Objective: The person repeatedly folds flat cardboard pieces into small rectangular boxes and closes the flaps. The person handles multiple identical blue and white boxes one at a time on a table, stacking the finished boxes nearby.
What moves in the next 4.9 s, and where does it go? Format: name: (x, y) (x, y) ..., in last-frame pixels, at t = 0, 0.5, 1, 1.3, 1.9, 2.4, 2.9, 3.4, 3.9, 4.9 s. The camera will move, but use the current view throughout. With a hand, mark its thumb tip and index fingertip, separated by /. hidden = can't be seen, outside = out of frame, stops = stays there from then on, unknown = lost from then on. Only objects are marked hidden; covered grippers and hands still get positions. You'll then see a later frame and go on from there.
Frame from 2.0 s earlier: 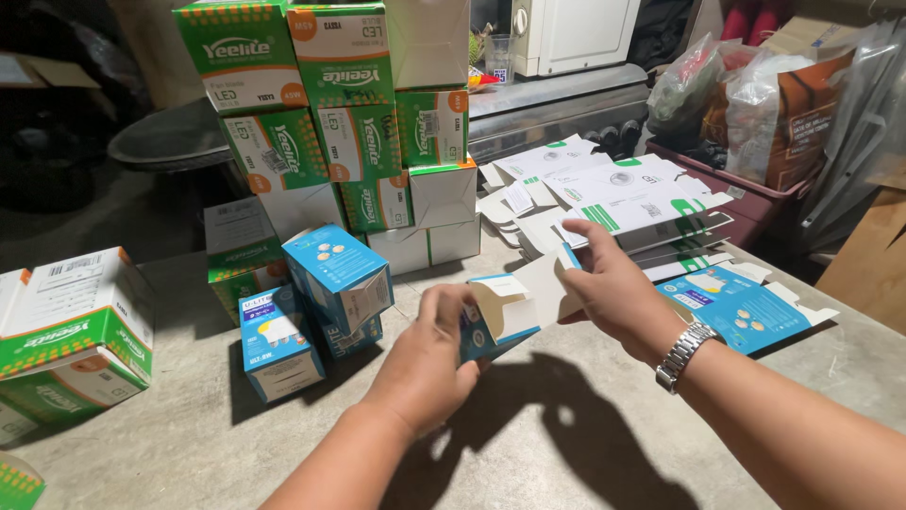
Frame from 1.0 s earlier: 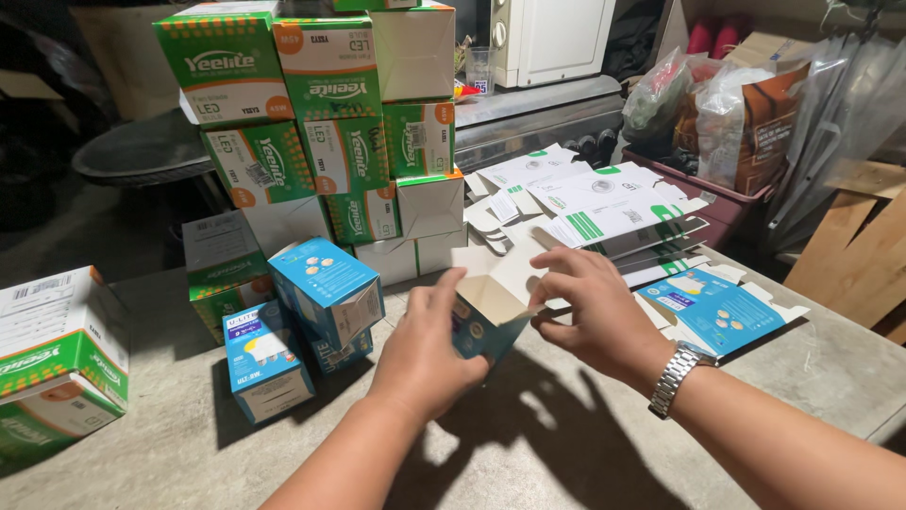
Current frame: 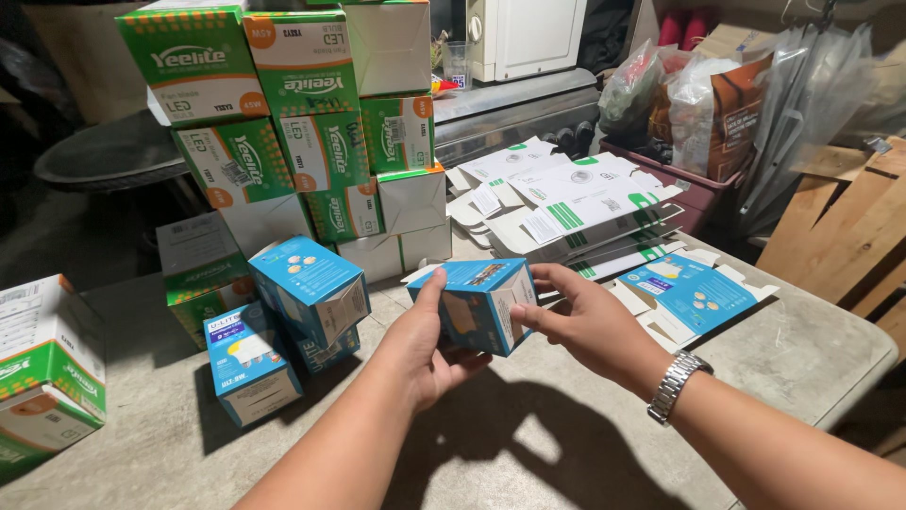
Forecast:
blue and white light bulb box: (478, 305) (478, 317) (469, 314) (467, 304) (465, 311) (481, 315) (464, 306) (470, 311) (465, 311) (498, 330)
left hand: (437, 272)/(467, 297) (453, 274)/(479, 305) (440, 279)/(467, 306) (434, 273)/(466, 300) (437, 272)/(473, 298) (458, 276)/(490, 310) (445, 268)/(472, 294) (448, 276)/(474, 300) (458, 276)/(423, 305) (460, 322)/(460, 354)
right hand: (516, 313)/(518, 281) (515, 307)/(524, 303) (515, 316)/(524, 279) (490, 342)/(514, 260) (505, 314)/(522, 257) (505, 324)/(511, 263) (510, 309)/(504, 258) (539, 292)/(532, 270) (525, 283)/(538, 309) (547, 315)/(537, 308)

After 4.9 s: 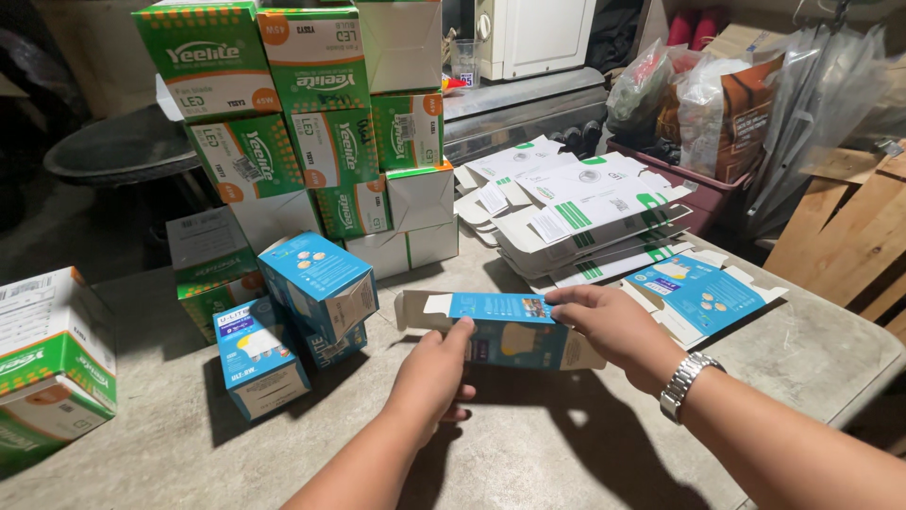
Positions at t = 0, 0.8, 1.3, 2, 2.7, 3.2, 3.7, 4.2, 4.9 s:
blue and white light bulb box: (505, 329) (492, 371) (499, 379) (496, 378) (503, 381) (504, 383) (494, 393) (494, 388) (503, 390)
left hand: (468, 320)/(467, 352) (465, 374)/(429, 375) (503, 402)/(492, 350) (510, 411)/(457, 327) (489, 374)/(470, 333) (479, 358)/(465, 316) (485, 381)/(446, 329) (481, 379)/(465, 336) (487, 381)/(474, 342)
right hand: (555, 314)/(544, 307) (534, 349)/(532, 327) (534, 367)/(522, 332) (513, 380)/(513, 335) (516, 386)/(516, 342) (534, 377)/(530, 331) (515, 396)/(511, 353) (504, 403)/(500, 355) (518, 391)/(519, 346)

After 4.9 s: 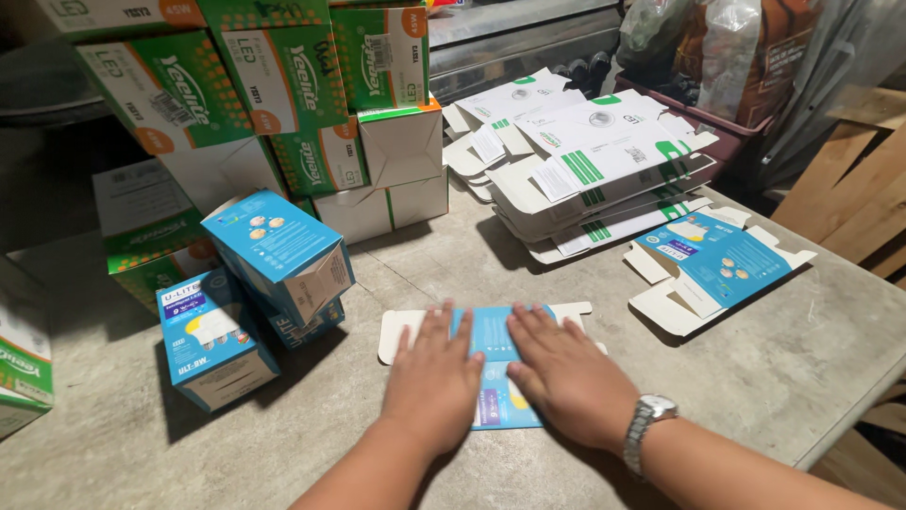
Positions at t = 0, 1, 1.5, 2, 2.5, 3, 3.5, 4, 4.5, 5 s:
blue and white light bulb box: (495, 367) (504, 364) (529, 347) (517, 339) (504, 359) (491, 359) (493, 352) (495, 359) (488, 355) (484, 356)
left hand: (479, 358)/(464, 313) (442, 347)/(430, 305) (520, 423)/(493, 299) (520, 358)/(504, 273) (498, 353)/(494, 305) (439, 338)/(430, 291) (460, 362)/(455, 314) (445, 364)/(433, 317) (440, 364)/(438, 322) (446, 374)/(434, 323)
right hand: (513, 369)/(515, 318) (546, 361)/(545, 309) (566, 327)/(582, 285) (569, 315)/(550, 278) (514, 362)/(507, 313) (516, 358)/(510, 311) (462, 388)/(461, 337) (541, 362)/(548, 313) (530, 377)/(531, 330) (518, 378)/(510, 330)

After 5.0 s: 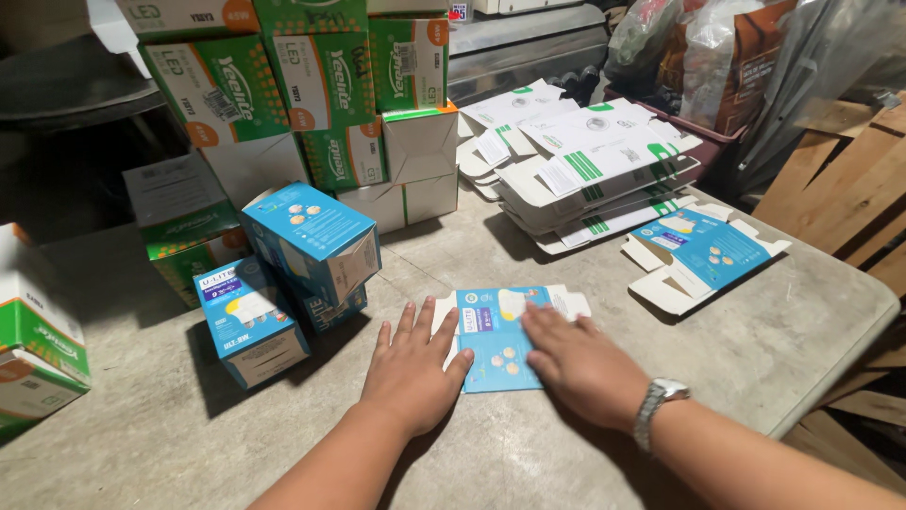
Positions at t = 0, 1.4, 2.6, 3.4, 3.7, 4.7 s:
blue and white light bulb box: (501, 339) (533, 306) (502, 342) (501, 343) (504, 339) (507, 348)
left hand: (467, 355)/(452, 310) (517, 347)/(499, 289) (489, 349)/(476, 278) (474, 335)/(455, 298) (501, 333)/(483, 294) (497, 336)/(484, 297)
right hand: (534, 358)/(524, 316) (575, 277)/(569, 257) (536, 327)/(534, 284) (541, 326)/(540, 288) (520, 342)/(509, 295) (523, 346)/(518, 304)

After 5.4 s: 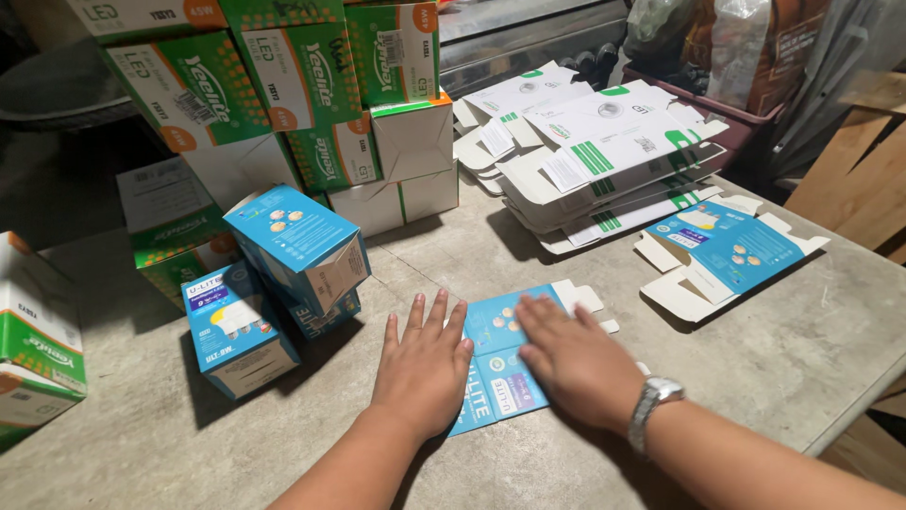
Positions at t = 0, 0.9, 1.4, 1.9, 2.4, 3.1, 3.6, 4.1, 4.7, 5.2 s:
blue and white light bulb box: (493, 360) (514, 353) (525, 353) (523, 331) (525, 351) (505, 348) (510, 353) (500, 354) (505, 352) (497, 354)
left hand: (467, 343)/(460, 304) (487, 342)/(458, 296) (521, 426)/(489, 293) (518, 382)/(503, 308) (500, 366)/(487, 297) (508, 358)/(494, 300) (472, 354)/(449, 305) (467, 354)/(448, 307) (456, 355)/(433, 307) (453, 387)/(421, 340)
right hand: (525, 352)/(520, 307) (564, 320)/(569, 276) (576, 328)/(593, 332) (572, 292)/(586, 291) (552, 290)/(571, 280) (518, 334)/(505, 292) (553, 335)/(560, 284) (506, 359)/(503, 313) (477, 377)/(474, 328) (533, 340)/(538, 295)

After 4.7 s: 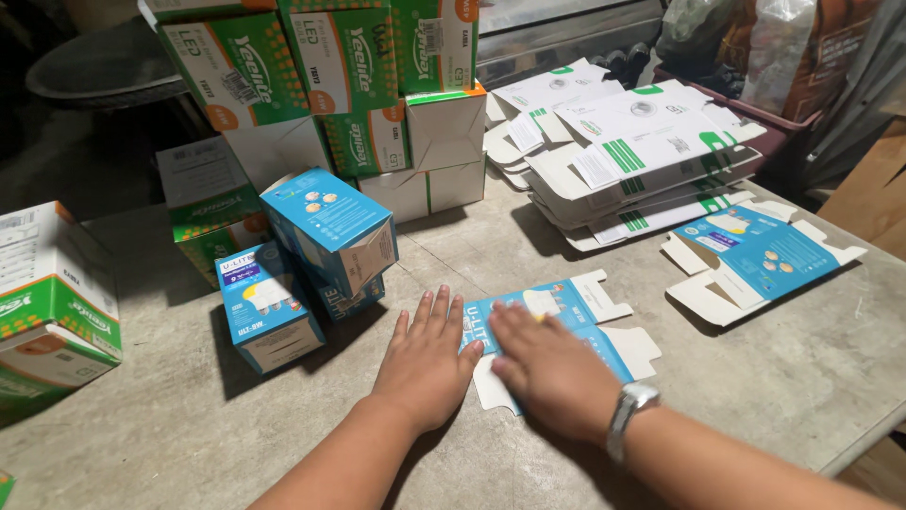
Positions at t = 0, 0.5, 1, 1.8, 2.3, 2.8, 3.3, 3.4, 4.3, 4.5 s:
blue and white light bulb box: (527, 344) (518, 345) (533, 340) (531, 334) (520, 339) (526, 334) (544, 331) (545, 329) (565, 315) (562, 319)
left hand: (478, 344)/(456, 297) (474, 375)/(444, 328) (429, 380)/(434, 354) (430, 370)/(429, 342) (452, 375)/(423, 355) (503, 366)/(493, 319) (545, 410)/(512, 296) (542, 417)/(522, 285) (544, 349)/(523, 281) (533, 349)/(512, 285)
right hand: (499, 367)/(497, 318) (556, 334)/(561, 289) (455, 385)/(436, 356) (449, 369)/(431, 335) (565, 335)/(565, 291) (574, 342)/(571, 298) (607, 334)/(628, 319) (605, 335)/(620, 319) (611, 273)/(607, 258) (592, 285)/(598, 260)

